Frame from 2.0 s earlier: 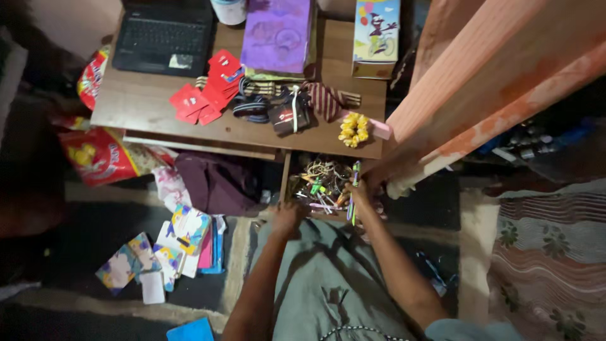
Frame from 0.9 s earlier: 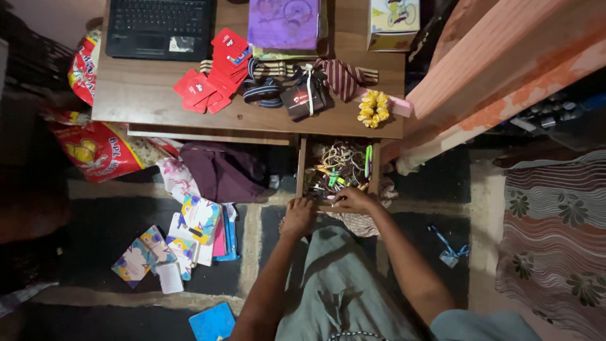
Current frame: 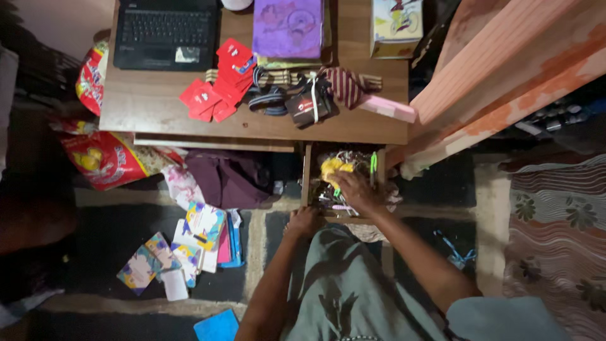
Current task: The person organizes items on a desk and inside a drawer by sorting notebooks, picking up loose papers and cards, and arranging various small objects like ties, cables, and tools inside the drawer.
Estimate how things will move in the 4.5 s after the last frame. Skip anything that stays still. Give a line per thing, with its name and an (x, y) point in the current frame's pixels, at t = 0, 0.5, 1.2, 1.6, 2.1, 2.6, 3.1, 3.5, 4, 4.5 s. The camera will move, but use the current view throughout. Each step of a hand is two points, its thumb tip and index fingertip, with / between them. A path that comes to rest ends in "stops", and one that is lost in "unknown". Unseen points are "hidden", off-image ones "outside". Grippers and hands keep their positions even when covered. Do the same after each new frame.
yellow scrunchie: (335, 170) (326, 188) (330, 185) stops
maroon striped tie: (343, 86) (343, 86) (342, 71) (345, 75) (365, 65) (380, 17) outside (433, 100) (356, 155) (356, 159)
small black box with green stripe: (312, 107) (312, 107) (312, 107) (312, 107) (323, 100) (334, 70) (332, 101) stops
left hand: (324, 220)/(321, 212) (325, 222)/(321, 213) (325, 216)/(327, 211) (326, 217)/(325, 207) (317, 194)/(314, 186) (322, 189)/(320, 179) (334, 172)/(331, 159) (336, 154)/(336, 138) (322, 158)/(319, 152) (332, 172)/(331, 166)
right hand: (341, 182)/(334, 174) (335, 201)/(319, 193) (345, 94)/(345, 81) (354, 81)/(353, 71) (373, 61)/(370, 49) (391, 13)/(387, 3) outside (447, 90)/(442, 68) (367, 168)/(373, 149) (337, 188)/(337, 191)

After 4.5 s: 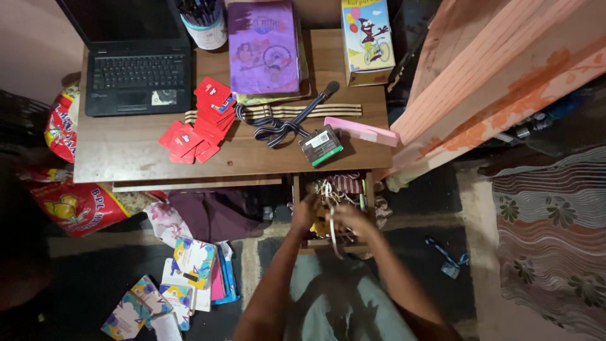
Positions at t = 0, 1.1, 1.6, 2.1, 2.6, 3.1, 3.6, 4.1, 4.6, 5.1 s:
navy and beige striped belts: (281, 123) (281, 123) (270, 114) (264, 89) (272, 66) (328, 41) (363, 130) (335, 189) (338, 196) (333, 190)
left hand: (319, 201)/(318, 195) (293, 175)/(285, 153) (296, 169)/(287, 153) (295, 173)/(286, 155) (295, 175)/(286, 150) (300, 174)/(286, 145) (338, 183)/(320, 150) (316, 210)/(298, 185) (335, 210)/(321, 189) (339, 264)/(354, 232)
right hand: (327, 216)/(327, 219) (296, 132)/(285, 107) (292, 112)/(286, 103) (296, 87)/(285, 75) (311, 53)/(299, 36) (354, 27)/outside (401, 91)/(394, 78) (364, 178)/(365, 162) (349, 212)/(356, 186) (347, 191)/(359, 168)

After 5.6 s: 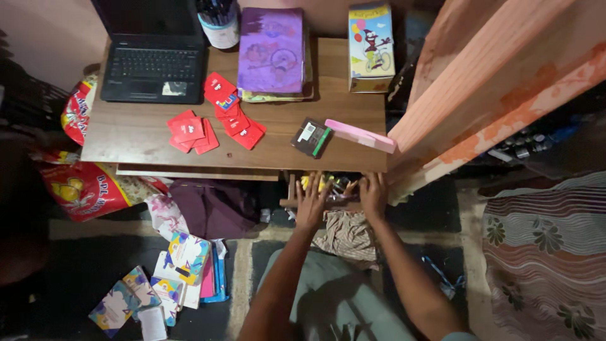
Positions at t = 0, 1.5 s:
wooden drawer: (331, 189) (295, 177)
left hand: (322, 203)/(332, 178) (252, 170)/(244, 154)
right hand: (363, 179)/(365, 174) (319, 162)/(321, 159)

